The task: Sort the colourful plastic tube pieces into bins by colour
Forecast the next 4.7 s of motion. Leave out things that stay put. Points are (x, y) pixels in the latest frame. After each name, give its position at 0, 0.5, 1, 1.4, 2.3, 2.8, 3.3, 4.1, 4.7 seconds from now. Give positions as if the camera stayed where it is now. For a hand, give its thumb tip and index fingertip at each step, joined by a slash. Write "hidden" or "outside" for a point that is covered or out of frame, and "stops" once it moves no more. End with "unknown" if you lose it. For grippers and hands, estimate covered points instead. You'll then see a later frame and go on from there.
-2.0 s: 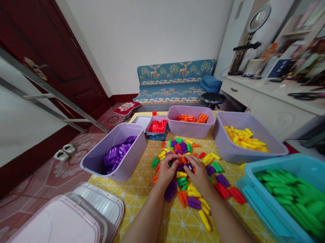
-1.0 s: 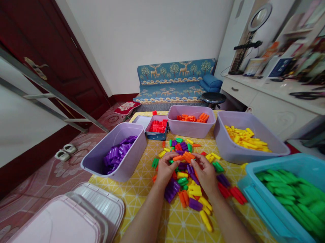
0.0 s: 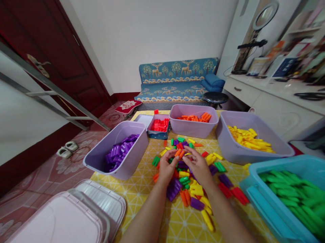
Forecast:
orange tube piece: (180, 153) (184, 157) (183, 158) (183, 156) (187, 157) (197, 115) hidden hidden hidden
left hand: (180, 156)/(178, 151) (182, 159)/(182, 154) (179, 158)/(180, 155) (182, 160)/(181, 153) (178, 158)/(180, 155) (177, 158)/(179, 157) (177, 158)/(180, 156) (178, 159)/(181, 156) (180, 164)/(186, 158)
right hand: (184, 157)/(184, 147) (186, 159)/(186, 157) (188, 159)/(184, 156) (188, 159)/(188, 152) (190, 160)/(188, 156) (206, 132)/(206, 125) (207, 160)/(205, 152) (190, 165)/(187, 154) (189, 167)/(187, 159)

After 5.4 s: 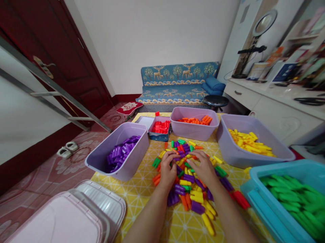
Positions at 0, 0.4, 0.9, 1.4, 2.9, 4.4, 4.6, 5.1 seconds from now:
green tube piece: (188, 165) (189, 164) (196, 153) hidden hidden hidden hidden hidden
left hand: (174, 160)/(181, 158) (177, 161)/(182, 159) (180, 163)/(184, 159) (180, 163)/(184, 160) (180, 163)/(184, 159) (138, 141)/(127, 132) (138, 141)/(125, 134) (171, 159)/(172, 148)
right hand: (189, 159)/(188, 154) (187, 154)/(189, 152) (199, 155)/(201, 150) (239, 151)/(235, 147) (188, 155)/(180, 147) (190, 160)/(187, 160) stops

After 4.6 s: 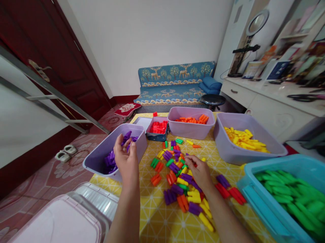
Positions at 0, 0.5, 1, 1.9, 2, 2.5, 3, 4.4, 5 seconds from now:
purple tube piece: hidden hidden hidden (180, 162) (180, 164) (183, 162) (134, 139) hidden hidden
purple tube piece: hidden hidden hidden hidden hidden hidden hidden (168, 141) (135, 130)
left hand: (135, 142)/(122, 135) (168, 159)/(169, 148) (172, 160)/(177, 157) (185, 167)/(183, 158) (186, 168)/(184, 160) (184, 165)/(183, 163) (137, 147)/(136, 144) (178, 146)/(174, 140) (147, 136)/(140, 131)
right hand: (187, 159)/(184, 159) (187, 159)/(184, 159) (186, 159)/(184, 159) (185, 161)/(183, 162) (185, 160)/(183, 163) (188, 159)/(185, 166) stops

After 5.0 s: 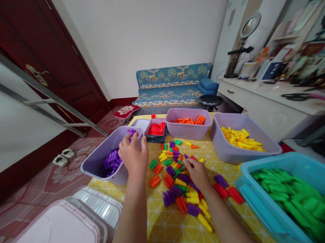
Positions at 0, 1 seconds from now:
left hand: (144, 138)/(138, 133) (177, 164)/(180, 155)

